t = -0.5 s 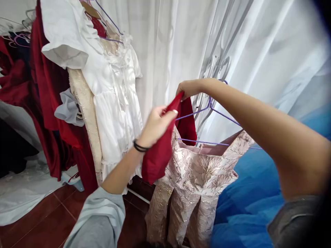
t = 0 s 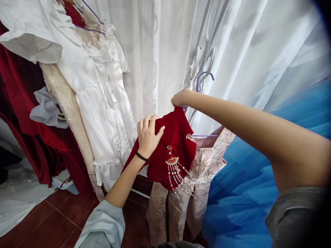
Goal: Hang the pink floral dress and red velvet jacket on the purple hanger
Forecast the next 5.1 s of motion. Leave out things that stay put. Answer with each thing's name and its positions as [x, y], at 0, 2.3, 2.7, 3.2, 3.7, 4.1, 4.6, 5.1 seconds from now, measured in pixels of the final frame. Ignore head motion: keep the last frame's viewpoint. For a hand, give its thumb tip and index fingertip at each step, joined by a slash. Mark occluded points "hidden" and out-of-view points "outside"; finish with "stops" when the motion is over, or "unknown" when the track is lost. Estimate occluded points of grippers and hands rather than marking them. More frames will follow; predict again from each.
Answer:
red velvet jacket: [171, 146] [163, 144] [162, 146] [173, 143] [185, 138] [184, 144] [196, 147] [190, 149]
left hand: [164, 127]/[162, 120] [171, 107]/[162, 114] [170, 107]/[160, 114] [171, 112]/[163, 118] [172, 115]/[163, 119] [174, 115]/[164, 120] [199, 127]/[195, 118] [212, 132]/[206, 129]

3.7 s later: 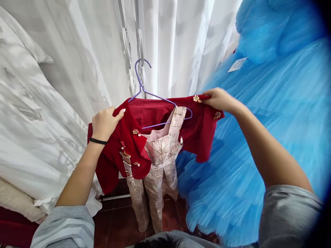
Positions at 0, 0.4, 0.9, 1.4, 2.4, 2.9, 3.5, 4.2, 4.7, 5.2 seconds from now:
red velvet jacket: [142, 131] [141, 137] [152, 136] [151, 139] [143, 149] [146, 140] [145, 140] [145, 144] [146, 139] [146, 137]
left hand: [122, 111]/[115, 118] [124, 111]/[116, 118] [150, 117]/[145, 109] [161, 119]/[156, 117] [149, 138]/[147, 139] [133, 130]/[130, 133] [124, 118]/[132, 112] [129, 113]/[131, 103] [142, 117]/[139, 117] [129, 133]/[127, 124]
right hand: [201, 102]/[198, 102] [191, 120]/[188, 115] [138, 161]/[138, 142] [184, 158]/[179, 161] unknown

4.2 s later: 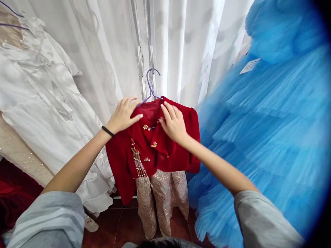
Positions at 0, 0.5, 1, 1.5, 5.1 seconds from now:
pink floral dress: [161, 189] [161, 189] [161, 189] [161, 189] [153, 166]
left hand: [140, 113]/[142, 105] [151, 117]/[149, 117] [140, 131]/[139, 124] [139, 130]/[135, 133] [115, 118]/[115, 116]
right hand: [159, 122]/[160, 107] [153, 148]/[152, 139] [145, 172]/[141, 169] [164, 171]/[166, 177] [190, 118]/[193, 112]

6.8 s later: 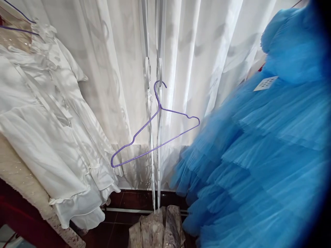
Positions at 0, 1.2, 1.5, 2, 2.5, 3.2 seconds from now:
pink floral dress: hidden [156, 210] [158, 200] [159, 187] [176, 182] [172, 182]
purple hanger: [160, 112] [161, 111] [161, 110] [152, 109] [150, 108] [153, 109]

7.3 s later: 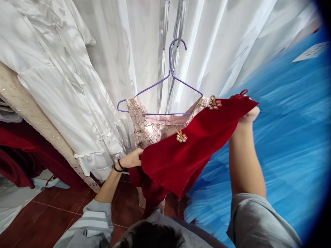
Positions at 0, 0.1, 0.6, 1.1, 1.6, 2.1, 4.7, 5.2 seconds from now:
red velvet jacket: [186, 153] [179, 157] [140, 168] [128, 160] [88, 154] [103, 117] [138, 126] [144, 123]
right hand: [240, 107]/[229, 109] [236, 116]/[231, 120] [146, 156]/[136, 131] [105, 120]/[101, 120] [90, 111]/[79, 108] [115, 75]/[102, 68] unknown

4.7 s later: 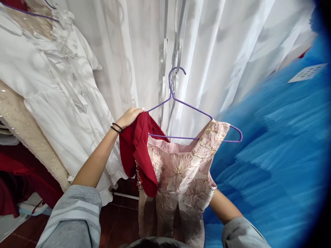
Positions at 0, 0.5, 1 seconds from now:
red velvet jacket: [139, 148] [145, 144] [163, 123]
left hand: [146, 110]/[138, 117] [147, 124]/[139, 124] [141, 102]/[137, 103]

